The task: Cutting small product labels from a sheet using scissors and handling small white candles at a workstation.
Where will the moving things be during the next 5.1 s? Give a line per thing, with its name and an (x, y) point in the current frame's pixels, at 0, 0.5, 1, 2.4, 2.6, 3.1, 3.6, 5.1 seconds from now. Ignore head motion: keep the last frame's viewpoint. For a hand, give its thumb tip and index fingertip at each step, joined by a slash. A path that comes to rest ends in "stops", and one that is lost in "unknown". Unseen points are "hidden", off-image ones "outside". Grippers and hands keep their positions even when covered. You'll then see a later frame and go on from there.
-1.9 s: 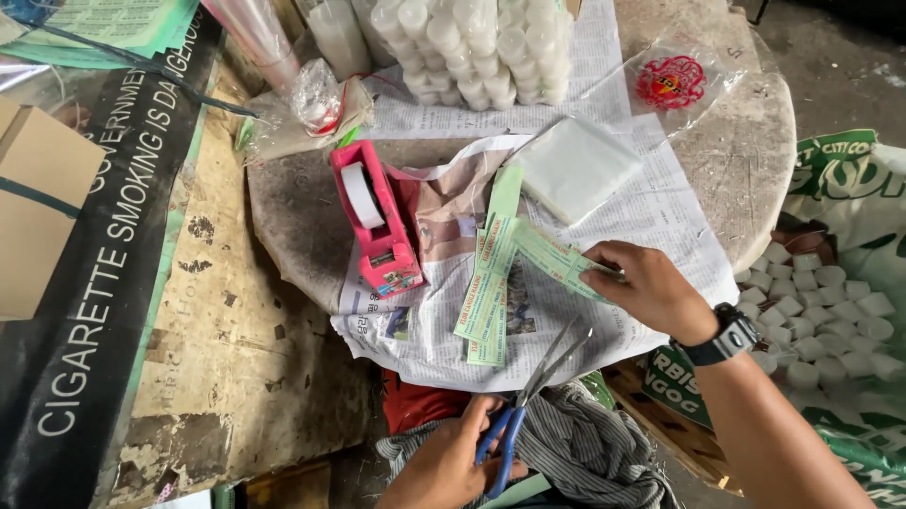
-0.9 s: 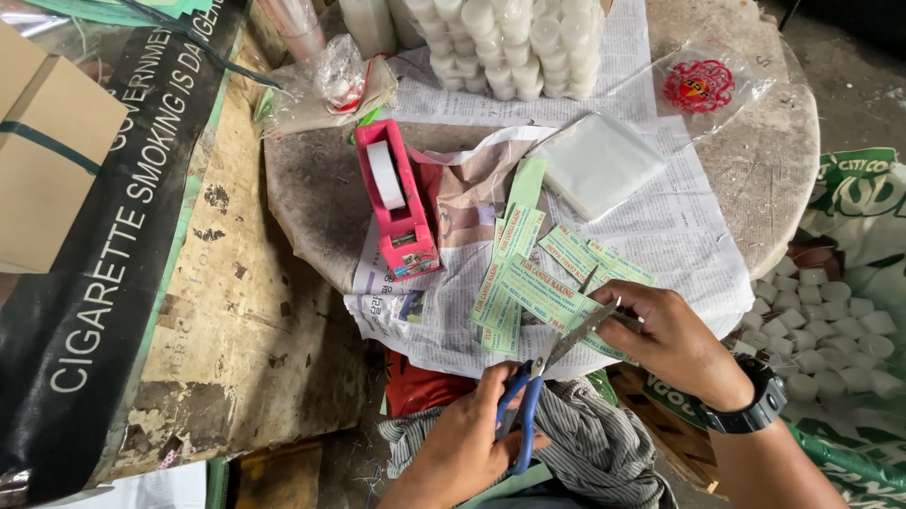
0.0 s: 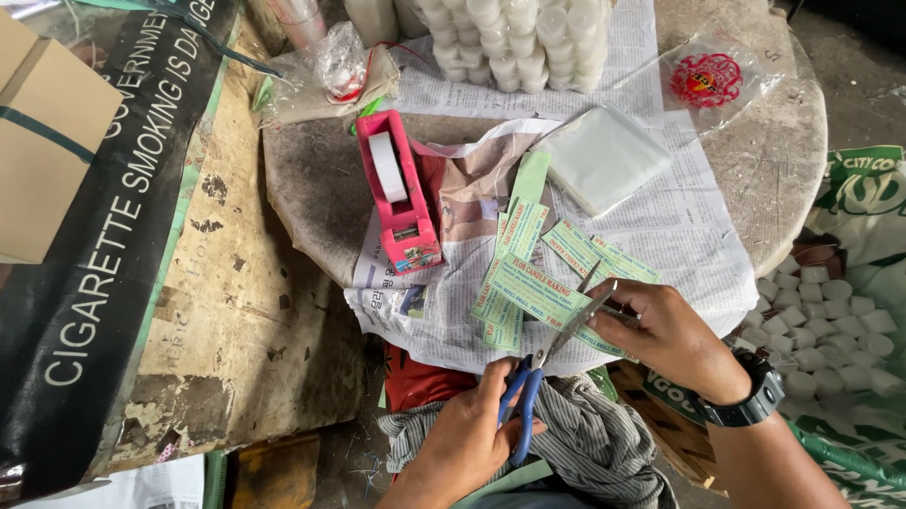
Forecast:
blue-handled scissors: (538, 361) (540, 355) (550, 346) (450, 332) (452, 329) (480, 357) (530, 357) (553, 350)
green printed label strip: (562, 308) (563, 304) (577, 297) hidden hidden hidden hidden hidden
green printed label strip: (514, 247) (514, 247) (514, 247) (484, 266) (485, 262) (495, 189) (576, 280) (581, 295)
left hand: (543, 431)/(516, 368) (541, 425)/(517, 370) (550, 411)/(527, 361) (435, 391)/(455, 359) (440, 390)/(458, 359) (488, 415)/(482, 370) (544, 435)/(507, 367) (563, 423)/(529, 360)
right hand: (588, 319)/(588, 325) (583, 317)/(587, 327) (595, 307)/(596, 315) (515, 268)/(493, 237) (515, 265)/(505, 237) (547, 195)/(548, 186) (604, 290)/(598, 268) (619, 309)/(607, 289)

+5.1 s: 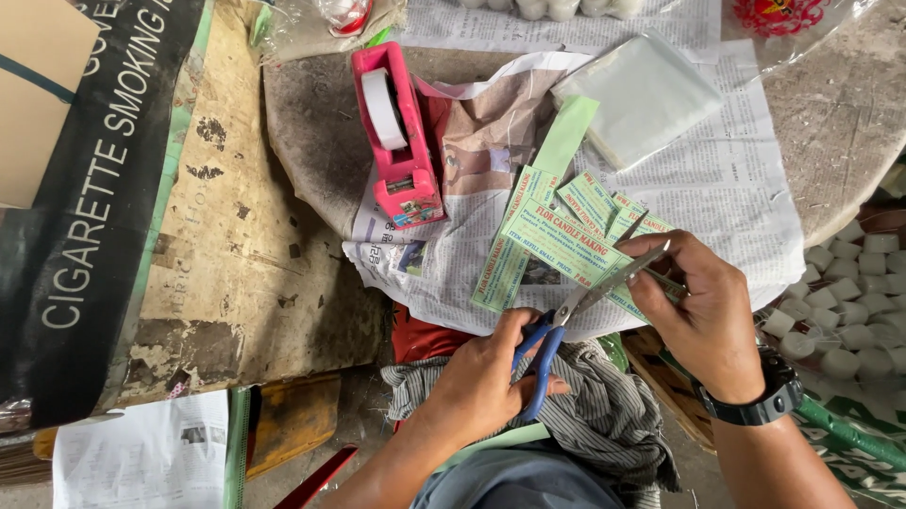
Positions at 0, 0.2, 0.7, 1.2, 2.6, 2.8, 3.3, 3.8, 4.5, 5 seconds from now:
blue-handled scissors: (562, 314) (563, 312) (567, 309) (574, 303) (463, 292) (435, 280) (442, 286) (502, 309) (525, 323) (524, 323)
green printed label strip: (587, 260) (589, 260) (605, 257) (616, 255) hidden hidden hidden hidden hidden hidden
green printed label strip: (510, 249) (510, 249) (510, 249) (510, 249) (510, 249) (494, 243) (489, 190) (565, 169) (550, 271) (545, 270)
left hand: (566, 391)/(535, 323) (566, 387)/(535, 326) (566, 383)/(540, 323) (569, 371)/(546, 319) (431, 365)/(487, 332) (417, 347)/(455, 321) (428, 354)/(454, 321) (506, 390)/(488, 320) (535, 401)/(501, 328) (531, 398)/(499, 325)
right hand: (639, 274)/(628, 251) (636, 273)/(637, 244) (638, 269)/(652, 237) (645, 260)/(667, 232) (522, 216)/(507, 185) (520, 216)/(509, 191) (507, 165)/(509, 156) (615, 171)/(606, 171) (609, 281)/(591, 275) (603, 278)/(589, 273)

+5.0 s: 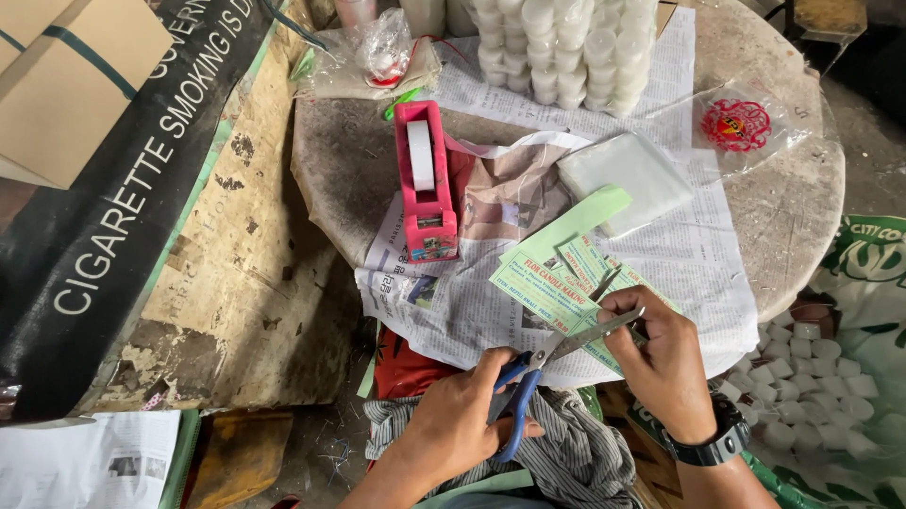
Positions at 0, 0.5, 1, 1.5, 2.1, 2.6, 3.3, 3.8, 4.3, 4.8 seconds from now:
blue-handled scissors: (538, 359) (538, 359) (539, 357) (541, 357) (543, 354) (551, 351) (586, 348) (475, 326) (406, 386) (447, 325)
blank green paper strip: (569, 226) (569, 226) (569, 226) (569, 226) (569, 226) (569, 226) (569, 226) (553, 219) (423, 282) hidden
left hand: (542, 431)/(514, 359) (542, 431)/(516, 360) (538, 426)/(515, 359) (538, 426)/(513, 359) (537, 422)/(514, 360) (543, 419)/(526, 363) (567, 389)/(571, 389) (452, 396)/(470, 367) (378, 406)/(426, 393) (451, 395)/(439, 338)
right hand: (613, 324)/(601, 319) (612, 324)/(603, 319) (610, 318)/(603, 316) (609, 319)/(601, 320) (609, 318)/(599, 321) (613, 313)/(612, 324) (636, 267)/(628, 255) (530, 246)/(528, 228) (476, 289)/(474, 297) (544, 468)/(524, 442)

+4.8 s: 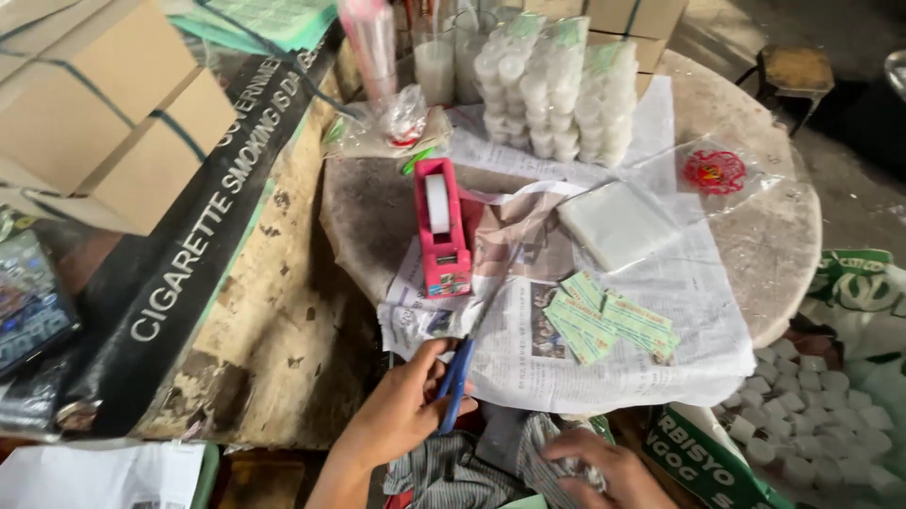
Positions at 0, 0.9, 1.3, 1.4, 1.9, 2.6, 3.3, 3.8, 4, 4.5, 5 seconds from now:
blue-handled scissors: (466, 346) (688, 236) (704, 295) (643, 303) (556, 275) (555, 283) (518, 278) (535, 280) (541, 279) (546, 279) (549, 283)
pile of cut green labels: (609, 320) (609, 320) (609, 320) (609, 320) (625, 320) (688, 291) (671, 292) stops
left hand: (471, 409)/(458, 359) (654, 262)/(663, 231) (669, 323)/(683, 282) (636, 338)/(638, 298) (554, 317)/(546, 293) (552, 322)/(545, 296) (521, 323)/(514, 299) (543, 322)/(531, 299) (546, 321)/(533, 294) (551, 324)/(541, 295) (553, 326)/(546, 299)
right hand: (558, 478)/(539, 458) (683, 327)/(688, 295) (836, 442)/(840, 423) (831, 445)/(833, 427) (602, 343)/(589, 312) (693, 319)/(701, 289) (824, 363)/(824, 360) (726, 387)/(723, 376) (727, 389)/(722, 381) (731, 390)/(727, 376) (793, 366)/(809, 342)

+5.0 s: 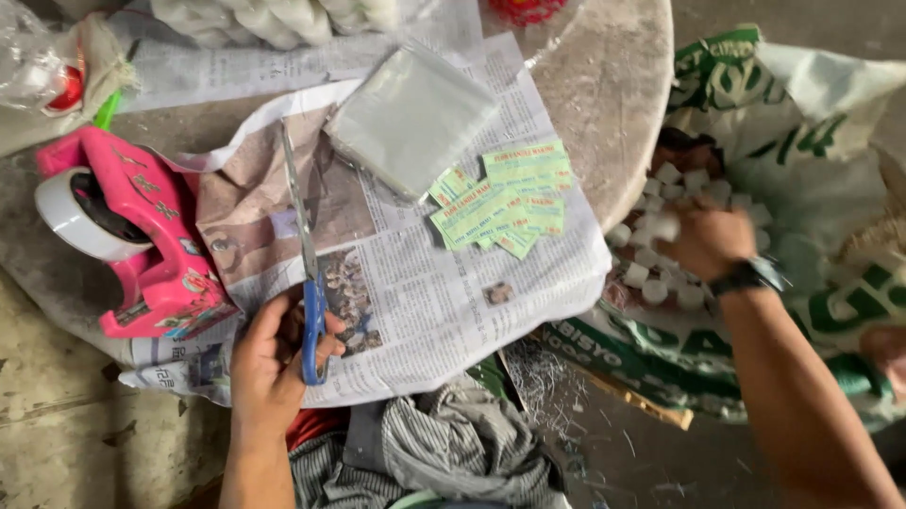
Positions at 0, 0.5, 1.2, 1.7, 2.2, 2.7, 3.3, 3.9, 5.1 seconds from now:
blue-handled scissors: (311, 280) (288, 303) (539, 438) (566, 438) (569, 422) (545, 442) (548, 433) (548, 434) (503, 310)
small white candle: (665, 226) (706, 278) (676, 431) (648, 445) (639, 429) (669, 430) (665, 433) (673, 432) (690, 417)
left hand: (334, 340)/(320, 300) (310, 383)/(293, 368) outside/(513, 474) outside/(546, 463) (563, 507)/(549, 455) outside/(527, 468) (535, 503)/(530, 453) (537, 503)/(533, 462) (469, 391)/(475, 327)
right hand: (664, 222)/(676, 187) (724, 280)/(698, 265) (715, 466)/(670, 395) (676, 458)/(633, 416) (671, 444)/(639, 418) (680, 467)/(678, 408) (661, 467)/(690, 438) (667, 463)/(701, 440) (693, 443)/(718, 399)

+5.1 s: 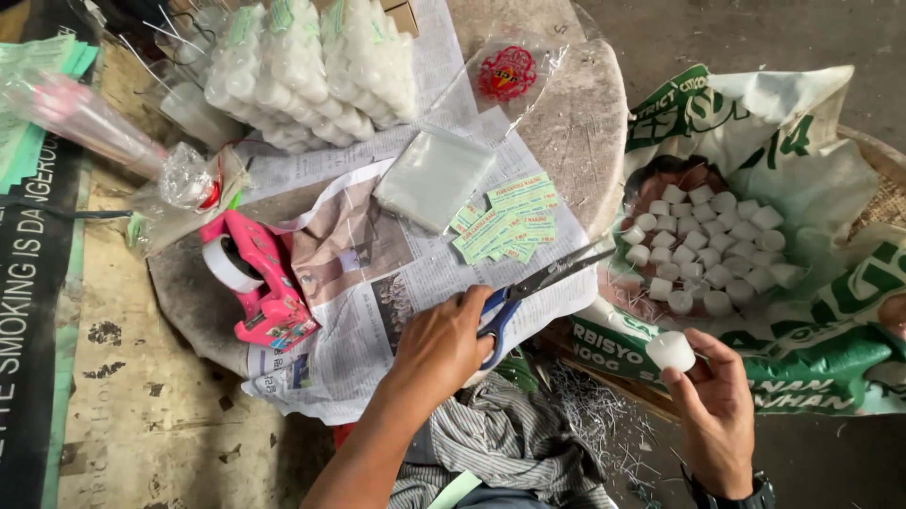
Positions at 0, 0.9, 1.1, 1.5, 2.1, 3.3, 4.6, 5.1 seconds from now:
blue-handled scissors: (512, 293) (503, 271) stops
pile of cut green labels: (505, 221) (524, 200) (521, 181) (506, 206) stops
small white candle: (670, 352) (670, 354) (667, 358) (633, 363) (608, 371) (570, 399) (562, 400) (553, 403)
grey striped cloth: (488, 438) (488, 438) (488, 438) (488, 438) (456, 442) (495, 427) stops
left hand: (485, 344)/(485, 296) (514, 237)/(518, 206) (521, 213)/(525, 178) (522, 413)/(515, 373) (452, 418)/(449, 404) (533, 397)/(526, 384) (527, 413)/(526, 381) (521, 402)/(514, 379)
right hand: (673, 370)/(693, 336) (675, 372)/(690, 340) (672, 372)/(686, 338) (640, 383)/(647, 349) (615, 390)/(618, 357) (577, 422)/(573, 384) (574, 417)/(565, 383) (560, 430)/(569, 374)

